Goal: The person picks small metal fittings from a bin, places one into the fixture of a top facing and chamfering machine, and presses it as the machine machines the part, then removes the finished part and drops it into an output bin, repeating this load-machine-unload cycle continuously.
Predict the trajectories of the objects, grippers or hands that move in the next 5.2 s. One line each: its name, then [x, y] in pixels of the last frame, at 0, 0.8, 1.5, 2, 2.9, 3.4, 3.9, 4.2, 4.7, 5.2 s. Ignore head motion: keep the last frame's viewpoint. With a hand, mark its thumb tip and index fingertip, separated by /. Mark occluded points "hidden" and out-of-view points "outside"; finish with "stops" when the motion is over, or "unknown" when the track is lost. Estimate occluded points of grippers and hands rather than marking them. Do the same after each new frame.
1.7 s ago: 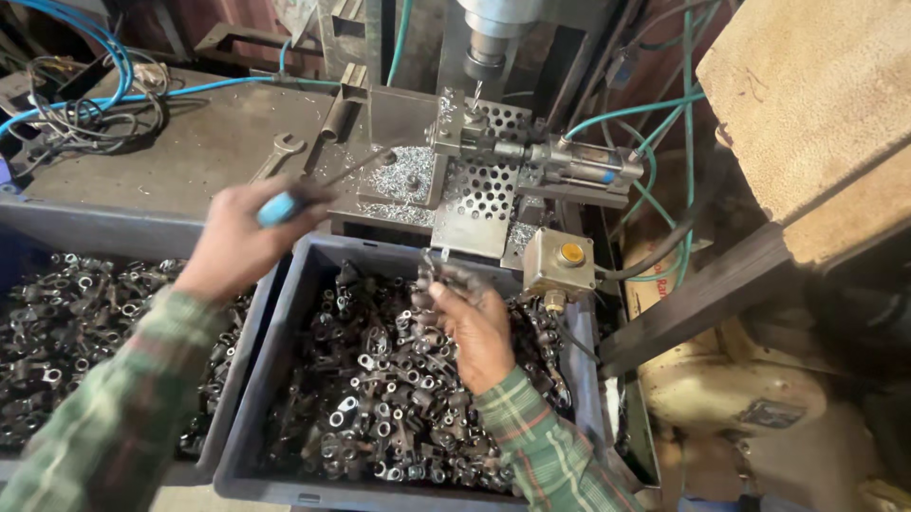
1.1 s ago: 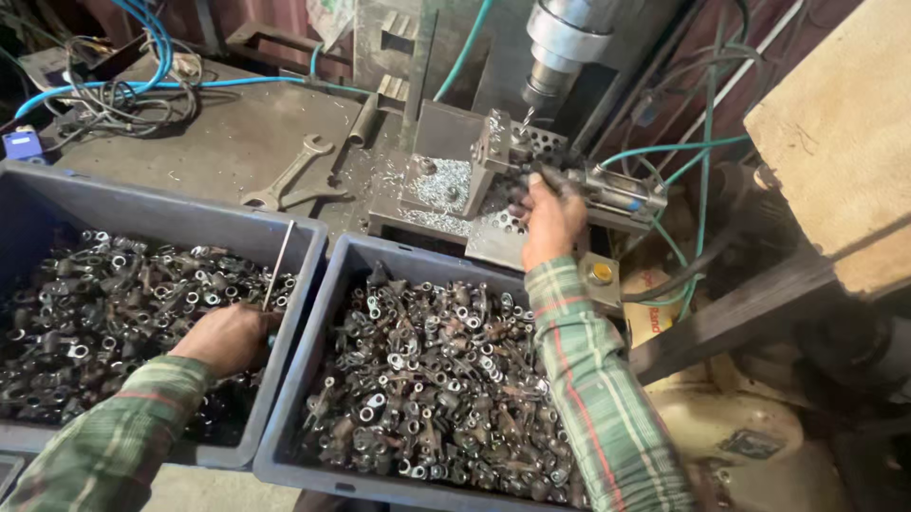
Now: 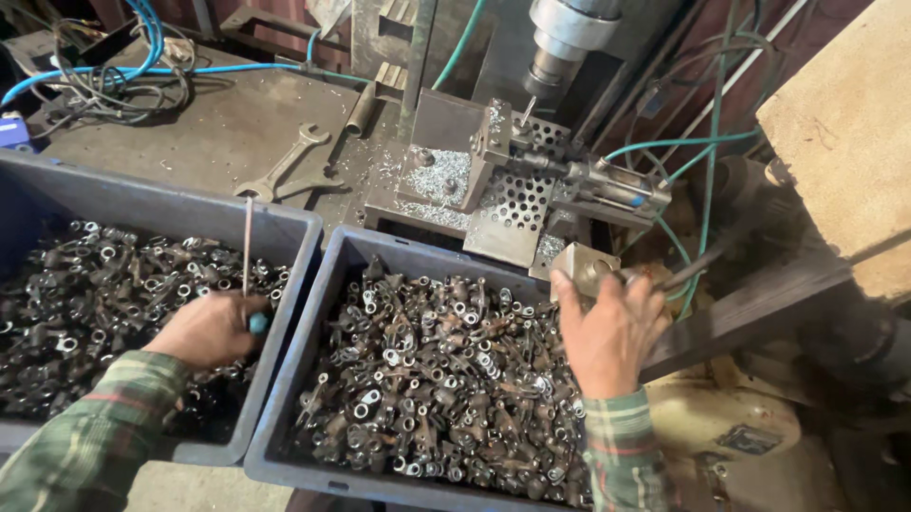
blue-handled screwdriver: [249, 277] [361, 221] [444, 253] [457, 255] [458, 261] [458, 256] [497, 202] [527, 150] [541, 142] [540, 139]
small metal fitting: hidden [443, 252] [469, 278] [461, 281] [456, 284] [458, 280] [471, 285] [474, 277] stops
left hand: [253, 334]/[267, 301] [436, 264]/[428, 239] [448, 311]/[444, 231] [443, 313]/[446, 241] [440, 314]/[449, 248] [439, 312]/[449, 246] [484, 231]/[484, 197] [520, 167]/[502, 146] [524, 158]/[508, 147] [527, 160]/[510, 147]
right hand: [556, 278]/[603, 281] [462, 283]/[463, 250] [475, 287]/[469, 259] [470, 299]/[466, 274] [458, 308]/[457, 277] [461, 301]/[458, 274] [469, 291]/[470, 266] stops

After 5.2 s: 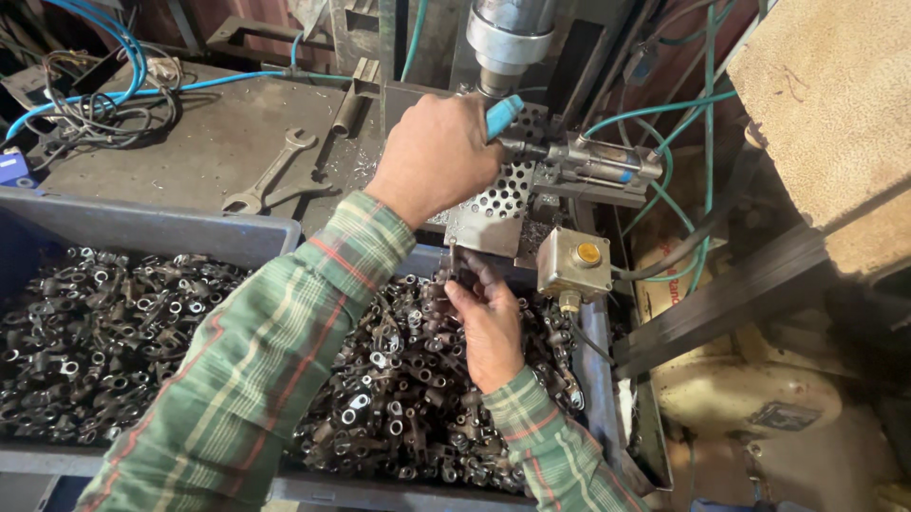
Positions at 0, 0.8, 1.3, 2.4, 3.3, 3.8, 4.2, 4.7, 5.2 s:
blue-handled screwdriver: [494, 121] [439, 117] [233, 239] [232, 270] [251, 321] stops
small metal fitting: [514, 145] [514, 145] [514, 145] [514, 145] [514, 145] [499, 147] [479, 223] [372, 257] [380, 262]
small metal fitting: [454, 270] [480, 251] [516, 163] [528, 154] [543, 166] [549, 162] [555, 162] [511, 147] [535, 143]
left hand: [490, 144]/[473, 132] [457, 137]/[447, 129] [245, 265]/[230, 255] [246, 299]/[227, 294] [414, 239]/[414, 237] [499, 137]/[514, 149] [474, 239]/[468, 219] [372, 267]/[361, 252] [371, 256]/[372, 252]
right hand: [449, 287]/[458, 256] [480, 270]/[491, 237] [521, 177]/[526, 154] [544, 168]/[540, 150] [555, 184]/[560, 165] [558, 189]/[565, 166] [565, 187]/[574, 165] [507, 181]/[513, 130] [543, 136]/[543, 127]

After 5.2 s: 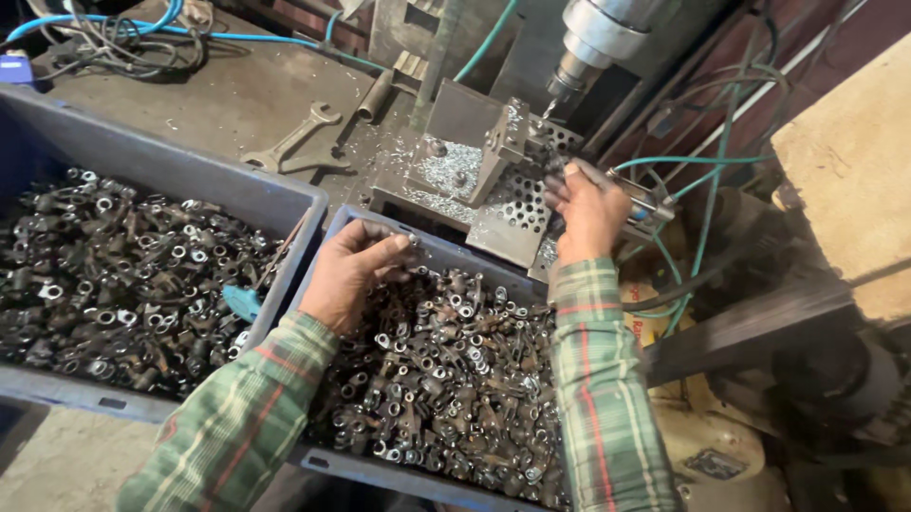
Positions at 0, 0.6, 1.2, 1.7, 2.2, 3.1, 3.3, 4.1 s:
small metal fitting: [406, 249] [398, 240] [443, 242] [418, 252] [409, 251] [412, 254] [412, 254] [419, 245]
small metal fitting: [564, 171] [537, 172] [545, 164] stops
left hand: [396, 241]/[396, 239] [394, 220]/[398, 224] [444, 232]/[447, 236] [422, 224]/[422, 236] [413, 218]/[415, 227] [408, 218]/[416, 229] [408, 218]/[415, 227] [414, 219]/[418, 221]
right hand: [571, 166]/[570, 158] [538, 180]/[541, 174] [458, 242]/[450, 241] [487, 255]/[462, 231] [425, 276]/[429, 242] [430, 274]/[434, 243] [430, 273]/[434, 241] [584, 309]/[605, 292]

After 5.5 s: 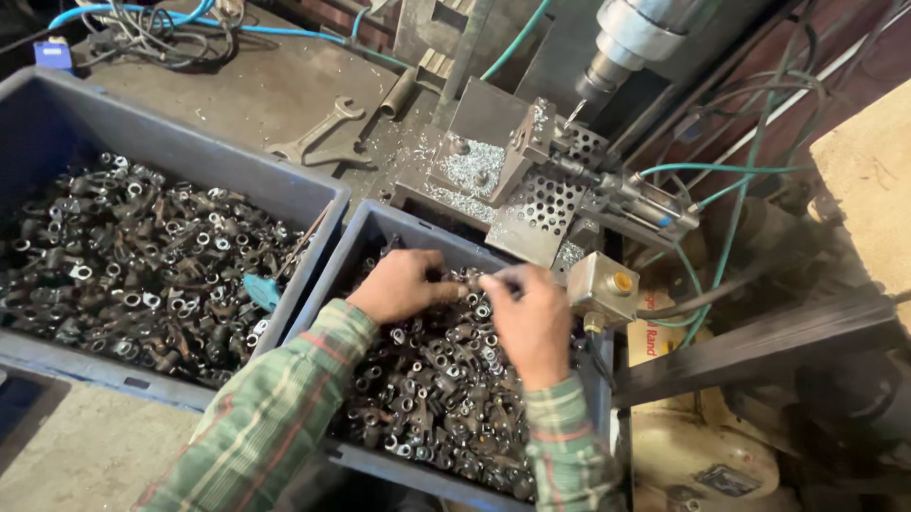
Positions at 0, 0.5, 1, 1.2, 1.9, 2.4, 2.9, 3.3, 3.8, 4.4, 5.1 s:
blue-handled screwdriver: [280, 272] [280, 272] [280, 272] [280, 272] hidden hidden hidden hidden hidden [513, 129] [583, 122]
small metal fitting: hidden hidden hidden hidden hidden hidden hidden [252, 178] [480, 267] [476, 258] [481, 250]
left hand: [464, 292]/[443, 273] [280, 227]/[277, 214] [281, 300]/[302, 282] [283, 295]/[292, 283] [297, 315]/[294, 305] [296, 321]/[296, 307] [298, 330]/[299, 307] [294, 326]/[297, 309] [284, 284]/[290, 269] [505, 147]/[486, 138] [581, 151]/[563, 131]
right hand: [485, 278]/[500, 279] [444, 298]/[461, 303] [450, 288]/[463, 280] [429, 267]/[442, 262] [271, 225]/[279, 217] [275, 189]/[279, 183] [281, 227]/[285, 222] [275, 168]/[279, 149] [501, 252]/[484, 244] [482, 266]/[473, 245] [491, 261]/[486, 239]

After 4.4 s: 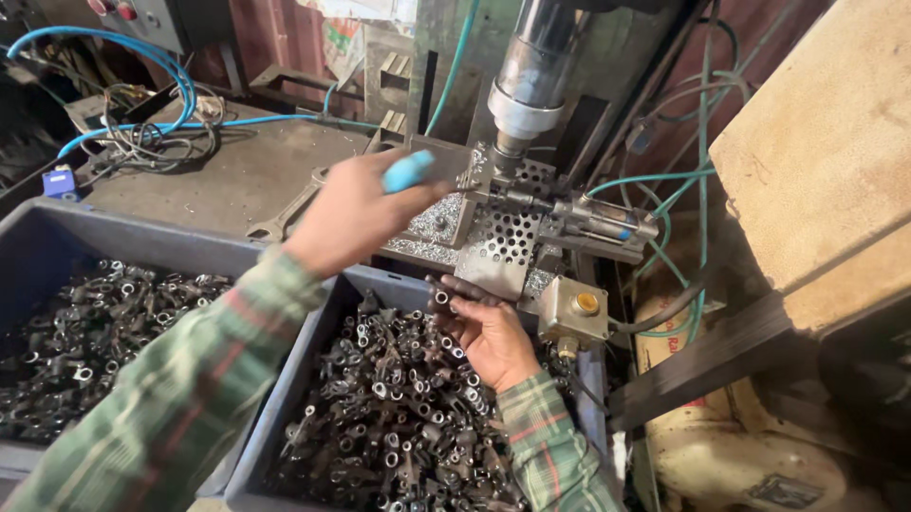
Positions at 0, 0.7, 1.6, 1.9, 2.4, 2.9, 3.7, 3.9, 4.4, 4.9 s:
blue-handled screwdriver: [433, 178] [505, 156] [308, 232] [247, 279] [262, 289] [264, 293] [259, 314] [170, 363] stops
small metal fitting: [443, 297] [447, 288] [485, 266] [510, 218] [511, 196] stops
left hand: [434, 193]/[422, 186] [518, 181]/[502, 164] [324, 251]/[312, 246] [270, 302]/[250, 297] [277, 331]/[283, 301] [274, 339]/[280, 322] [248, 357]/[282, 324] [231, 309]/[254, 260] [52, 226]/[100, 73] [39, 179]/[111, 38]
right hand: [457, 302]/[446, 282] [464, 296]/[458, 275] [497, 270]/[497, 255] [516, 217]/[522, 208] [512, 190]/[509, 190] [554, 317]/[577, 296] [569, 328]/[598, 300] [768, 358]/[807, 313] [754, 212]/[789, 159] [730, 177]/[754, 133]

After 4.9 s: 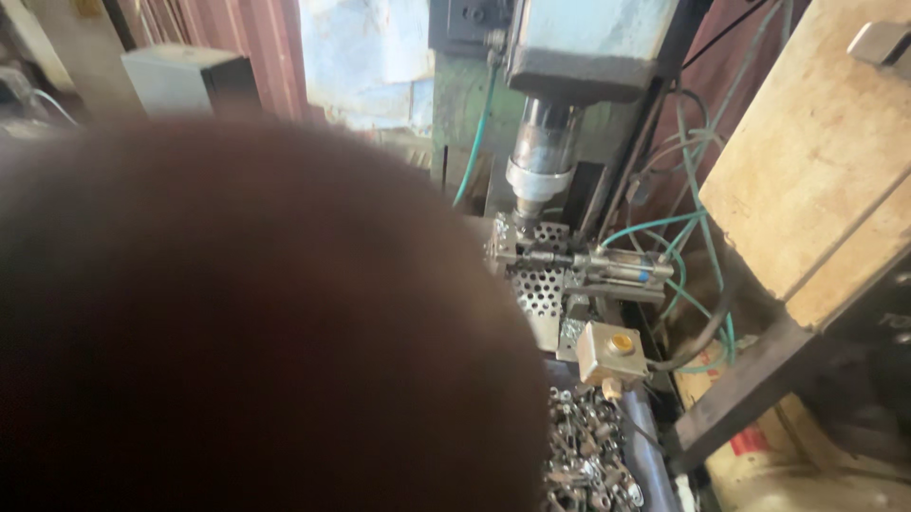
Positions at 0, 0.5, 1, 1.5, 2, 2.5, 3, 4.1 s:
blue-handled screwdriver: [311, 413] [311, 413] [311, 413] [311, 413] [311, 413] [311, 413] [314, 356] [387, 391]
left hand: [335, 260]/[344, 181] [322, 257]/[331, 191] [440, 361]/[430, 289] [324, 352]/[303, 333] [282, 442]/[277, 434] [312, 407]/[301, 412] [334, 382]/[326, 382] [437, 406]/[438, 399]
right hand: [726, 210]/[736, 176] [706, 207]/[711, 176] [755, 257]/[756, 217] [766, 423]/[765, 367] [445, 484]/[447, 458] [421, 474]/[424, 453] [425, 472]/[427, 451] [435, 469]/[450, 389]

